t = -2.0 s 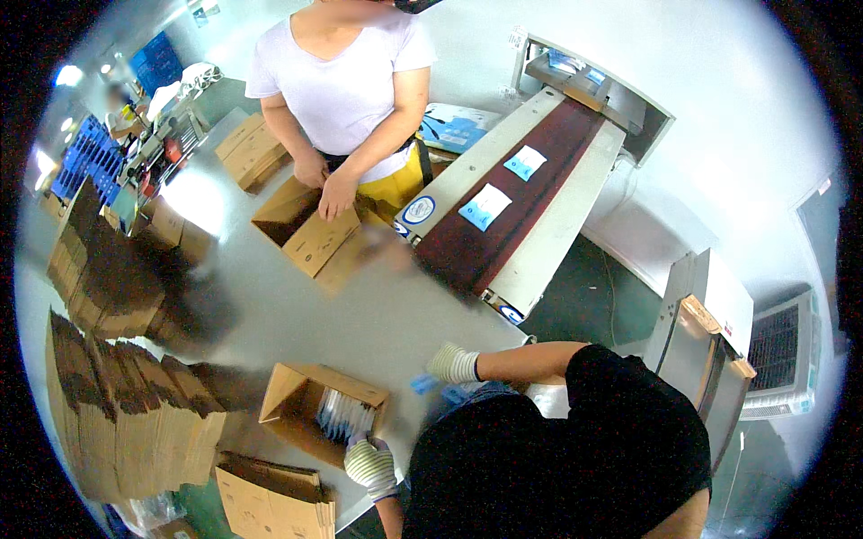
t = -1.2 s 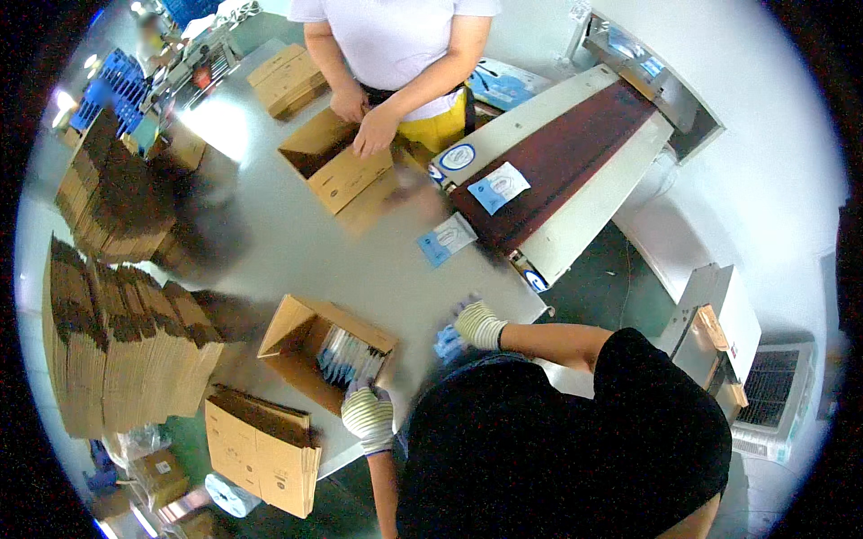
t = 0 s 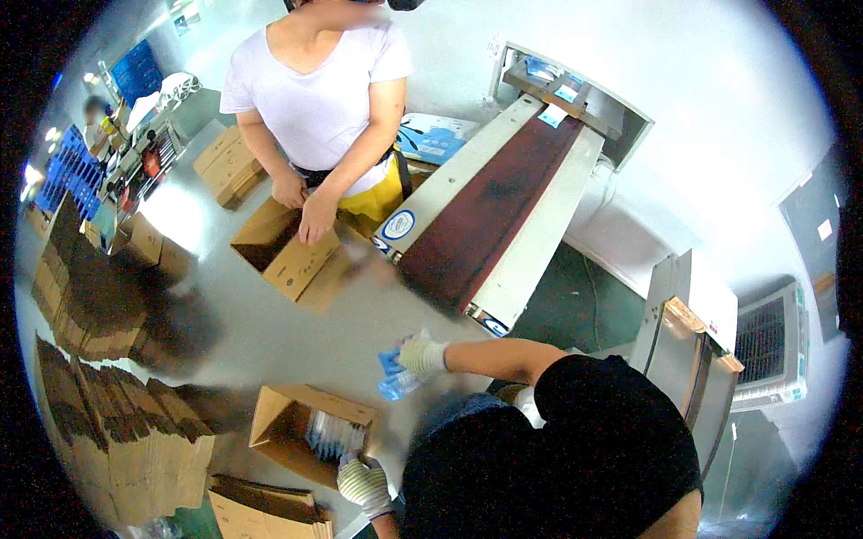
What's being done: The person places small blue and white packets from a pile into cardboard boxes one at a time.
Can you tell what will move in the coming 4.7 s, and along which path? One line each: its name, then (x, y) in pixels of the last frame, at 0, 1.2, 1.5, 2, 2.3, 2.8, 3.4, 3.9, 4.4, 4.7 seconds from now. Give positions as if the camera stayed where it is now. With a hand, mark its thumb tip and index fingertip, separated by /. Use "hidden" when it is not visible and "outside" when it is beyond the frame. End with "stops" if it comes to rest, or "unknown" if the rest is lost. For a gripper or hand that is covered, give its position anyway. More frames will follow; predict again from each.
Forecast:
open cardboard box: (314, 433) (312, 432) (314, 431) (313, 434) (312, 425) (324, 432) (325, 435) (212, 319) (161, 242) (161, 242)
brown cardboard box: (267, 517) (267, 517) (267, 517) (267, 517) (267, 517) (267, 517) (267, 517) (264, 529) (269, 531) (269, 535)
bunch of blue and white packets: (399, 373) (402, 391) (410, 391) (406, 403) (387, 383) (283, 429) (307, 418) hidden hidden hidden
left hand: (365, 463)/(357, 461) (361, 463)/(350, 460) (362, 462)/(353, 458) (367, 459)/(351, 450) (315, 441)/(298, 431) (339, 425)/(328, 411) (318, 452)/(301, 440) (305, 521)/(282, 516) (326, 532)/(300, 519) (320, 537)/(304, 528)
right hand: (419, 375)/(414, 365) (418, 405)/(408, 381) (421, 397)/(411, 380) (427, 408)/(418, 400) (400, 404)/(396, 371) (284, 417)/(281, 411) (384, 464)/(380, 460) (214, 348)/(206, 334) (376, 429)/(371, 416) (394, 424)/(387, 413)

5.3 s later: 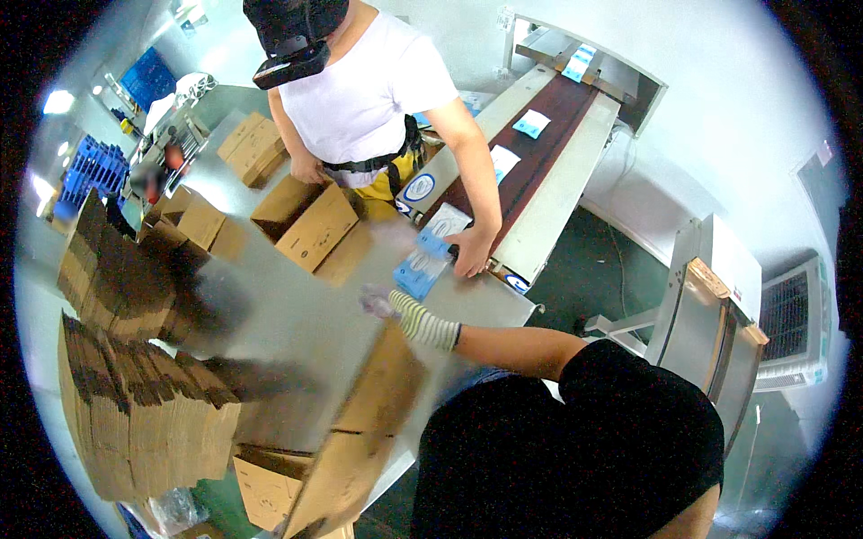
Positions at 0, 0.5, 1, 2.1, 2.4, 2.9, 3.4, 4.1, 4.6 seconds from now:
brown cardboard box: (357, 431) (397, 398) (380, 410) (375, 399) (383, 405) (348, 396) (353, 427) (355, 400) (324, 391)
left hand: outside/(273, 538) (322, 484)/(318, 472) (318, 482)/(327, 481) (364, 410)/(355, 408) (391, 412)/(384, 411) (328, 428)/(340, 408) (350, 472)/(344, 467) (320, 443)/(315, 436) (311, 461)/(300, 436)
right hand: (385, 304)/(365, 300) (433, 301)/(410, 310) (392, 359)/(383, 309) (380, 369)/(368, 344) (385, 365)/(381, 343) (357, 399)/(355, 346) (378, 441)/(370, 435) (367, 434)/(375, 420) (462, 424)/(460, 413)

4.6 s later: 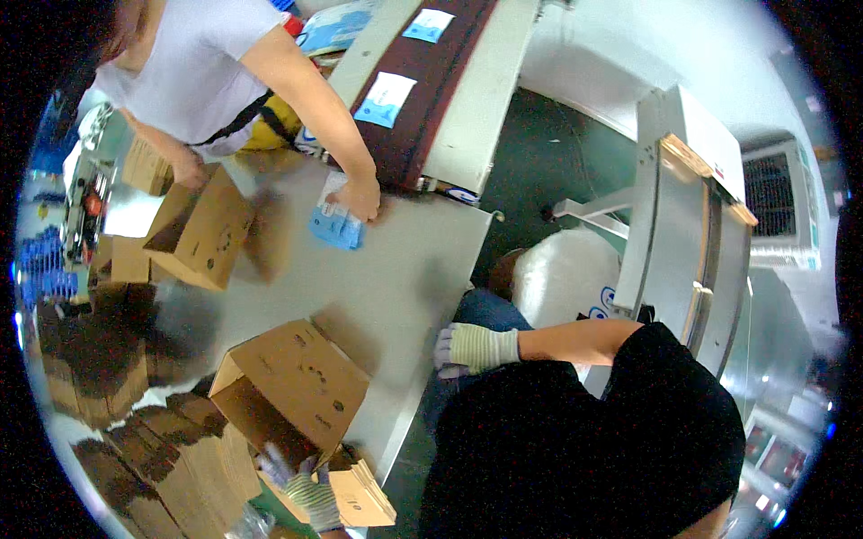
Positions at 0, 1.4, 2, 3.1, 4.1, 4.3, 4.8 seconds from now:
brown cardboard box: (290, 391) (344, 375) (343, 370) (326, 384) (317, 385) stops
left hand: (310, 462)/(290, 443) (409, 399)/(396, 403) (403, 395)/(394, 398) (385, 389)/(376, 401) (361, 384)/(356, 400) stops
right hand: (444, 375)/(439, 363) (359, 336)/(369, 331) (356, 329)/(366, 326) (416, 340)/(413, 334) (426, 310)/(424, 304) stops

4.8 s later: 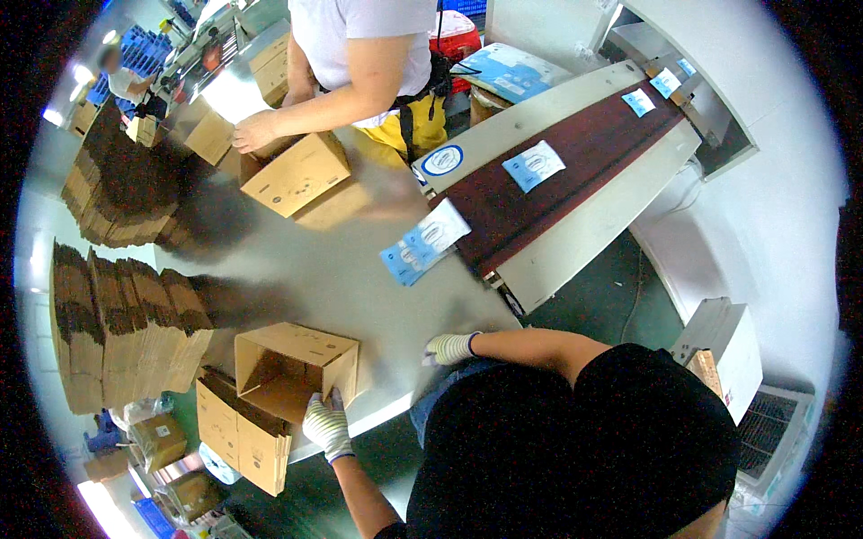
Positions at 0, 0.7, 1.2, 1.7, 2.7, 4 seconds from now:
brown cardboard box: (297, 369) (295, 372) (291, 366) (298, 358) (306, 356) (282, 359)
bunch of blue and white packets: (414, 256) (409, 257) (414, 320) (289, 390) (328, 380) (311, 382)
left hand: (334, 392)/(321, 400) (336, 393)/(325, 400) (335, 388)/(327, 397) (365, 397)/(356, 395) (357, 406)/(351, 405) (326, 399)/(324, 401)
right hand: (425, 367)/(428, 360) (401, 235)/(390, 232) (420, 318)/(418, 306) (311, 404)/(293, 377) (334, 383)/(333, 377) (314, 419)/(308, 409)

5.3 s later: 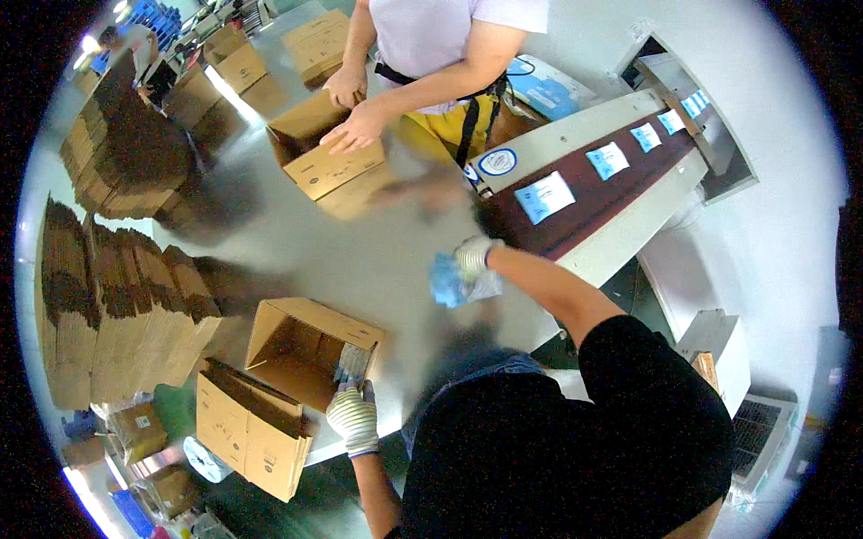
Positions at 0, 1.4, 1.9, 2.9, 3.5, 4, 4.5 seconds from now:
brown cardboard box: (313, 353) (323, 338) (330, 346) (339, 364) (338, 357) (358, 356) (347, 356)
bunch of blue and white packets: (458, 279) (349, 356) (347, 361) (347, 361) hidden hidden hidden
bunch of blue and white packets: hidden (472, 257) (472, 257) (480, 250) (460, 348) (311, 365) (332, 359)
left hand: (366, 383)/(356, 386) (379, 382)/(371, 379) (382, 381)/(372, 379) (402, 406)/(388, 398) (407, 401)/(394, 391) (407, 403)/(404, 399) (396, 415)/(392, 406)
right hand: (472, 288)/(474, 273) (395, 377)/(372, 354) (472, 292)/(465, 266) (487, 225)/(482, 217) (477, 361)/(460, 319) (339, 372)/(308, 338) (400, 419)/(387, 392)

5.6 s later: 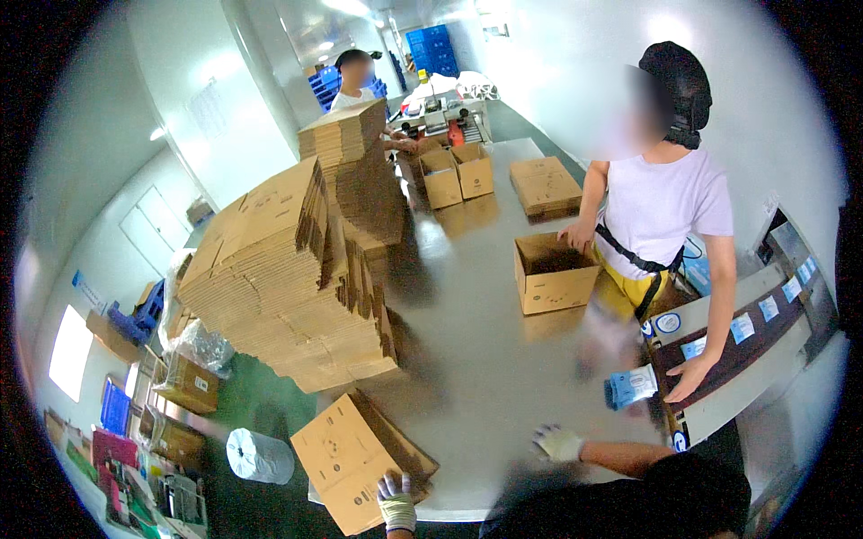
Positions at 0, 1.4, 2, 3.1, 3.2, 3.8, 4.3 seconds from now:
brown cardboard box: (353, 461) (539, 466) (543, 459) (510, 428) (516, 437) (493, 459) (513, 453)
left hand: (405, 496)/(402, 480) (469, 497)/(464, 490) (531, 497)/(516, 483) (481, 461)/(486, 450) (497, 466)/(499, 455) (465, 502)/(465, 490) (525, 516)/(527, 513)
right hand: (533, 458)/(527, 440) (588, 410)/(601, 380) (551, 442)/(548, 411) (564, 451)/(568, 415) (550, 458)/(555, 421) (517, 489)/(506, 474) (790, 320)/(815, 240)

